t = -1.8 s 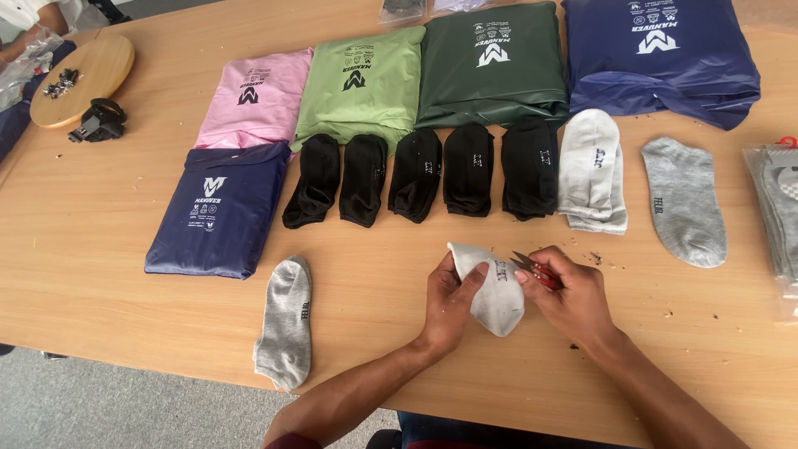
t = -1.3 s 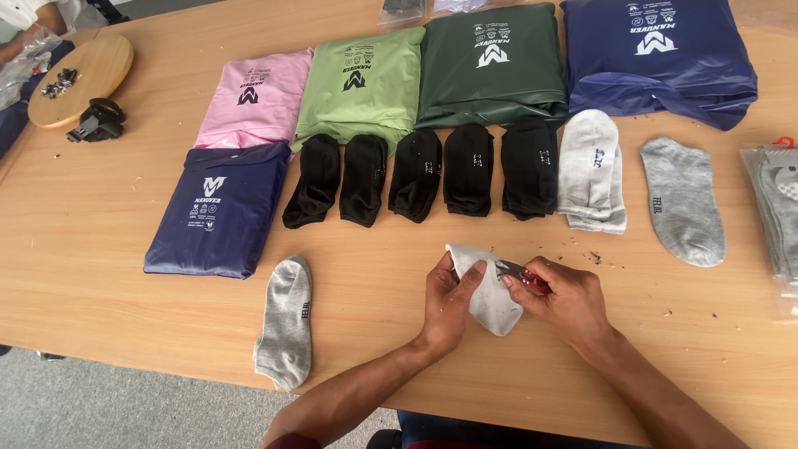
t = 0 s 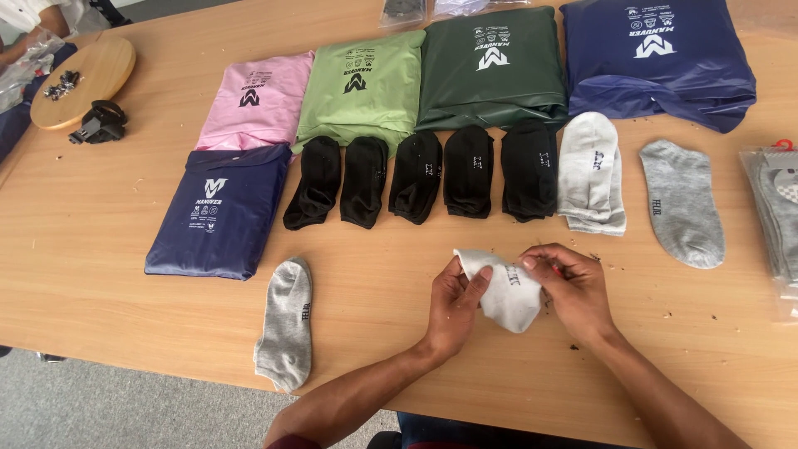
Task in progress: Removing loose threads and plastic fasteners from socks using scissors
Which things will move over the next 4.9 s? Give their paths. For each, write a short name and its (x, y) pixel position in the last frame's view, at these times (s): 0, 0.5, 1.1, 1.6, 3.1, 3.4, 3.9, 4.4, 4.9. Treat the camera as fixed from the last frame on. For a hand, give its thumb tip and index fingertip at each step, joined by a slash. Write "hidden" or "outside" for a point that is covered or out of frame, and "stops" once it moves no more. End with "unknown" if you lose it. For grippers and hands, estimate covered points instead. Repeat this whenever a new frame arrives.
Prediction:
white ankle sock with dark lettering: (505, 288) (492, 289) (493, 292) (494, 285) (483, 275) stops
red-handled thread snips: (552, 268) (548, 262) (527, 282) (551, 264) (525, 274) stops
left hand: (488, 268)/(489, 267) (470, 259)/(472, 264) (483, 266)/(477, 264) (479, 264)/(474, 261) (475, 262)/(468, 254) (476, 265)/(469, 256) (476, 265)/(471, 255) (475, 267)/(469, 257) (481, 268)/(474, 260)
right hand: (524, 261)/(522, 260) (532, 259)/(529, 254) (510, 285)/(506, 264) (521, 263)/(521, 266) (511, 274)/(528, 284) stops

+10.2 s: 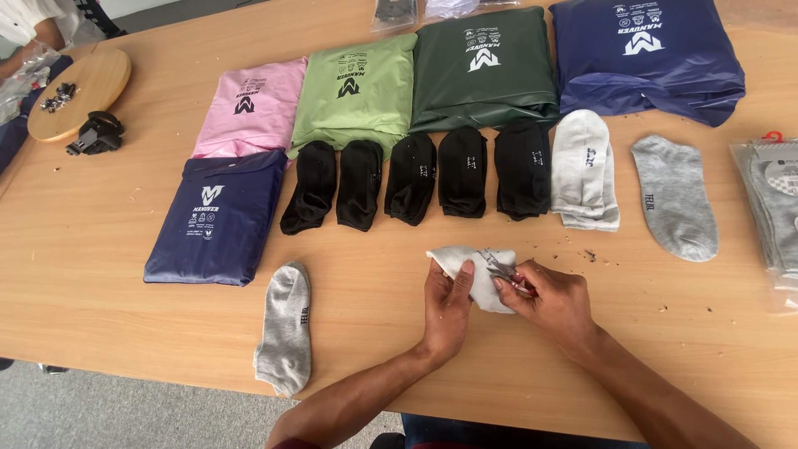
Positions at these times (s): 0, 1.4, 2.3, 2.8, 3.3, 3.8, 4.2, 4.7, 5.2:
red-handled thread snips: (512, 279) (536, 290) (543, 268) (530, 280) (557, 257) (533, 280) (541, 266) (538, 257) (513, 270)
left hand: (467, 263)/(465, 257) (467, 269)/(469, 274) (463, 266)/(464, 259) (485, 276)/(481, 269) (485, 273)/(476, 264) (497, 283)/(491, 266) (490, 275)/(479, 253) (462, 257)/(456, 251) (463, 259)/(460, 254)
right hand: (502, 276)/(521, 288) (525, 280)/(518, 272) (530, 262)/(528, 250) (509, 277)/(507, 267) (541, 250)/(543, 258) (514, 278)/(513, 263) (515, 259)/(514, 256) (528, 253)/(536, 256) (502, 270)/(517, 276)

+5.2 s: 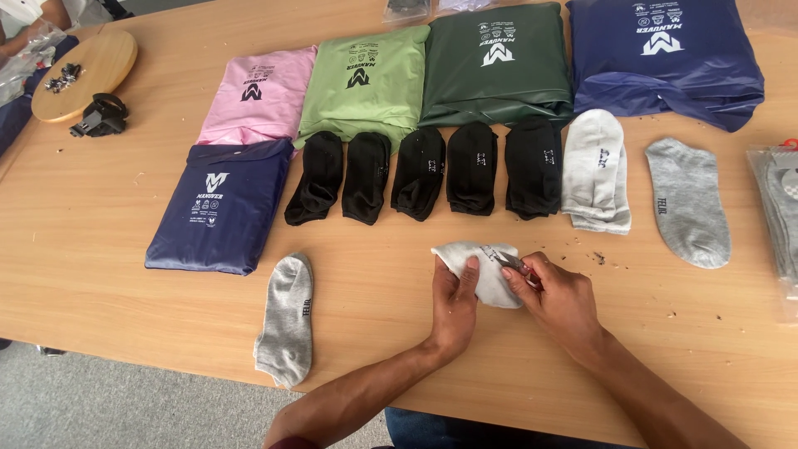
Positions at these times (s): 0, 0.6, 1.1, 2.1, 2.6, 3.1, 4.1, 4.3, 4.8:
left hand: (471, 256)/(469, 251) (481, 264)/(475, 247) (483, 266)/(479, 248) (489, 269)/(485, 249) (492, 272)/(489, 253) (489, 270)/(488, 250) (494, 276)/(504, 271) (495, 275)/(501, 269) (497, 281)/(500, 262)

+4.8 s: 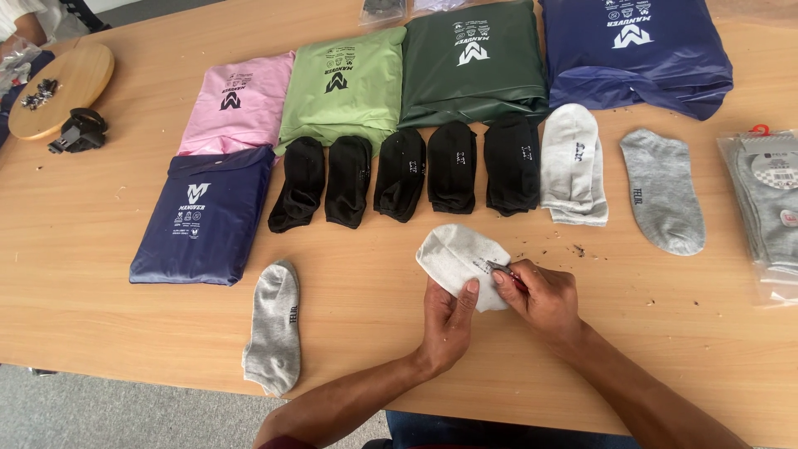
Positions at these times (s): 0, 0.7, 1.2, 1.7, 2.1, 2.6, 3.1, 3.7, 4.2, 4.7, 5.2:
red-handled thread snips: (510, 274) (518, 283) (555, 258) (512, 274) (502, 272) (503, 273) (502, 272) (509, 270) (501, 270) stops
left hand: (475, 279)/(477, 260) (481, 285)/(487, 262) (462, 269)/(461, 252) (462, 264)/(460, 251) (472, 271)/(468, 263) (475, 272)/(475, 266) (471, 270)/(470, 264) (470, 271)/(468, 256) (465, 269)/(465, 252) (468, 270)/(468, 255) (459, 267)/(464, 250)
right hand: (500, 276)/(517, 281) (493, 282)/(507, 258) (540, 245)/(551, 261) (497, 275)/(513, 272) (491, 276)/(508, 275) (494, 275)/(511, 279) (491, 280)/(512, 280) (500, 271)/(512, 277) (491, 277)/(510, 277) (499, 269)/(514, 278) (492, 275)/(510, 273)

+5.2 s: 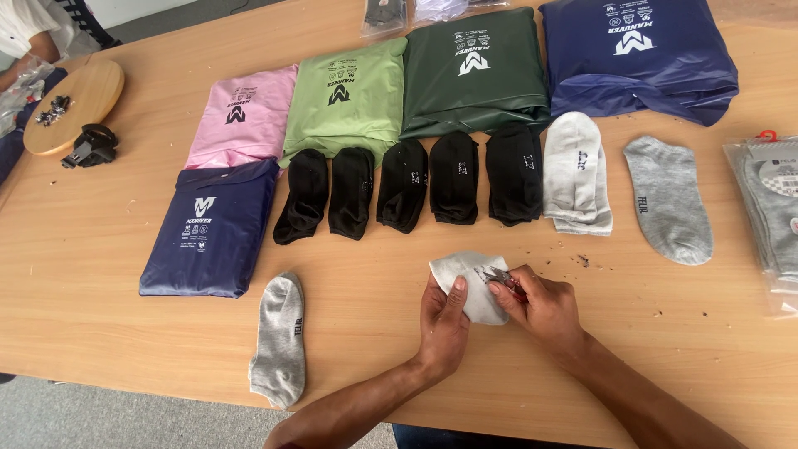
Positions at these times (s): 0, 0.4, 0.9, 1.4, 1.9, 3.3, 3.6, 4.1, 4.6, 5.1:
left hand: (461, 280)/(467, 263) (457, 276)/(467, 261) (457, 274)/(468, 261) (463, 267)/(460, 257) (474, 271)/(469, 259) (479, 274)/(473, 261) (480, 276)/(474, 262) (477, 278)/(472, 266) (483, 281)/(475, 271) (478, 287)/(475, 283)

